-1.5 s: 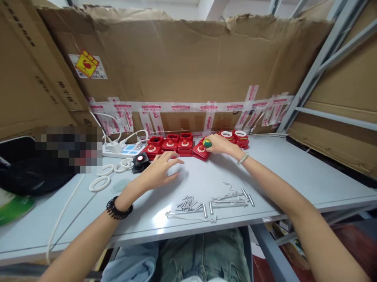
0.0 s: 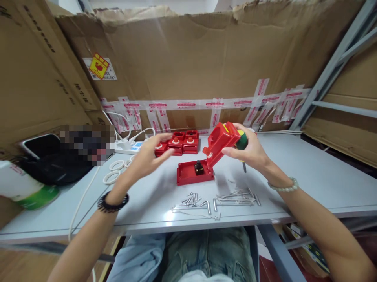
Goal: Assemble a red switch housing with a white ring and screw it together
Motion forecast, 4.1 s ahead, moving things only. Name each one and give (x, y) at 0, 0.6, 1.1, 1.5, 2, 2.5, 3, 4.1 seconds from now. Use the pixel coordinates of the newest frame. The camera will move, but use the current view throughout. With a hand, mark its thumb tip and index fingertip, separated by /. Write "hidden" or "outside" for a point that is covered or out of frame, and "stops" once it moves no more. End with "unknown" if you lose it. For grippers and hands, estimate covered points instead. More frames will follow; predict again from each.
red housing cover: (220, 143) (214, 147) (212, 151) stops
white plastic ring: (130, 161) (135, 161) (174, 144) (199, 150) (200, 150) (199, 150) stops
green and yellow screwdriver: (242, 141) (235, 145) (232, 149) (231, 151) (230, 154) stops
left hand: (172, 150)/(172, 137) (140, 162)/(141, 155) (180, 150)/(180, 132) (202, 159)/(200, 138) (203, 162)/(202, 138) stops
right hand: (219, 151)/(222, 129) (214, 157)/(217, 132) (215, 167)/(214, 134) (210, 169)/(214, 136) stops

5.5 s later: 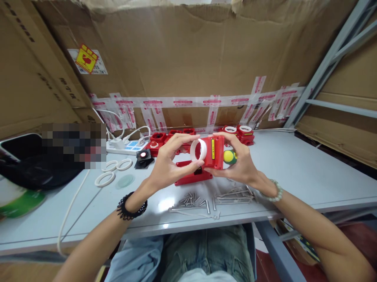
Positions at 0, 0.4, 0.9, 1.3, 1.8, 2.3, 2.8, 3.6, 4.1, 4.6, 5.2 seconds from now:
red housing cover: (211, 153) (211, 154) (210, 152) (213, 152) (210, 151) (210, 151) (210, 152) (210, 151) (222, 168) (228, 168) (204, 157)
white plastic ring: (199, 151) (198, 151) (197, 151) (200, 150) (198, 150) (198, 151) (198, 151) (198, 150) (209, 162) (213, 157) (204, 148)
green and yellow screwdriver: (230, 157) (229, 159) (227, 162) (232, 156) (229, 155) (229, 156) (228, 157) (229, 155) (238, 154) (243, 164) (236, 151)
left hand: (202, 164)/(201, 138) (203, 162)/(198, 139) (204, 158)/(196, 143) (204, 164)/(206, 139) (203, 167)/(206, 134) (200, 164)/(205, 143) (200, 159)/(201, 137) (198, 162)/(207, 143) (205, 172)/(217, 153) (203, 169)/(217, 150) (199, 174)/(204, 139)
right hand: (207, 170)/(213, 136) (206, 169)/(213, 136) (207, 166)/(213, 139) (208, 170)/(214, 135) (206, 172)/(212, 136) (206, 170)/(212, 137) (206, 168)/(212, 136) (206, 170)/(211, 136) (222, 170)/(215, 147) (227, 147)/(220, 155) (215, 171)/(212, 137)

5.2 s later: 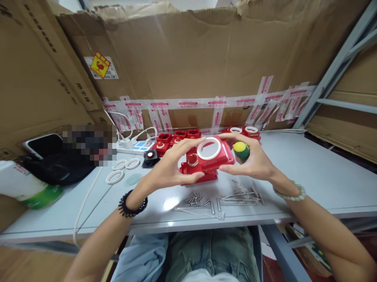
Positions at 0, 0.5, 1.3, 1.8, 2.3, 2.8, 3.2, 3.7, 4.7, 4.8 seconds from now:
red housing cover: (209, 157) (215, 141) (221, 137) (219, 138) (219, 139) (218, 139) (219, 138) (218, 139) (222, 135) (221, 136)
white plastic ring: (209, 148) (217, 133) (223, 128) (220, 130) (220, 131) (220, 131) (220, 130) (219, 131) (223, 127) (223, 127)
green and yellow screwdriver: (241, 151) (246, 143) (252, 140) (248, 141) (248, 141) (248, 140) (248, 141) (246, 141) (250, 138) (249, 138)
black plate with red button: (150, 155) (149, 155) (203, 161) stops
clear glass disc: (134, 179) (134, 179) (134, 179) (134, 179) (134, 179) (134, 179) (134, 179) (132, 178) (200, 158) (200, 159)
left hand: (204, 174)/(209, 139) (153, 153)/(148, 153) (205, 160)/(202, 160) (204, 162)/(200, 161) (204, 161)/(200, 161) (203, 160)/(197, 154) (202, 166)/(200, 149) (136, 180)/(132, 171) (202, 164)/(203, 155) (202, 165)/(204, 156)
right hand: (219, 171)/(217, 138) (221, 153)/(227, 130) (226, 147)/(233, 125) (223, 150)/(230, 127) (223, 149)/(230, 127) (223, 149)/(230, 127) (224, 148)/(231, 126) (223, 148)/(229, 127) (226, 145)/(234, 123) (226, 145)/(233, 124)

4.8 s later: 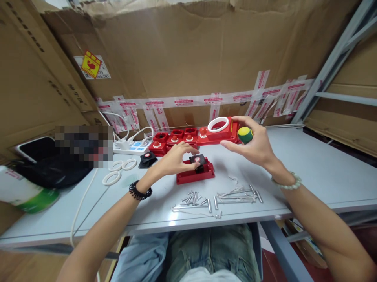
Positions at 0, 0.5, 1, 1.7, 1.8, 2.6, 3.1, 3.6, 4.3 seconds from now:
red housing cover: (217, 133) (217, 133) (217, 134) (216, 134) (216, 135) (194, 152) (194, 160) stops
white plastic ring: (218, 125) (218, 126) (217, 126) (217, 126) (217, 126) (194, 146) (196, 156) (197, 158) (198, 159)
green and yellow screwdriver: (245, 135) (245, 135) (244, 135) (244, 135) (244, 135) (219, 151) (209, 157) (211, 159) (213, 159)
left hand: (199, 164)/(200, 155) (199, 165)/(200, 157) (199, 164)/(199, 156) (199, 167)/(200, 152) (199, 167)/(199, 153) (199, 163)/(198, 136) (198, 172)/(200, 148) (198, 174)/(200, 152) (198, 174)/(200, 152)
right hand: (221, 143)/(229, 121) (221, 143)/(228, 121) (220, 143)/(228, 122) (220, 144)/(228, 121) (220, 143)/(228, 122) (202, 165)/(201, 137) (199, 167)/(197, 162) (204, 168)/(198, 162) (206, 169)/(198, 162)

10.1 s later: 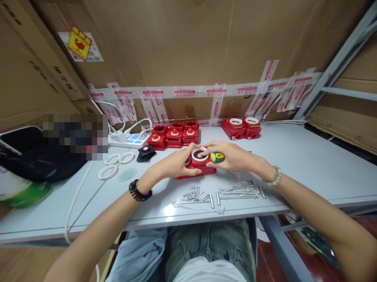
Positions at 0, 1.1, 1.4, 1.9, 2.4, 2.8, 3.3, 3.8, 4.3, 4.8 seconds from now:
right hand: (209, 165)/(200, 156) (212, 161)/(206, 160) (208, 164)/(205, 158) (208, 163)/(202, 157) (208, 163)/(204, 157) (209, 162)/(205, 158) (206, 163)/(205, 158) (207, 163)/(201, 159) (209, 169)/(200, 161) (212, 166)/(200, 154)

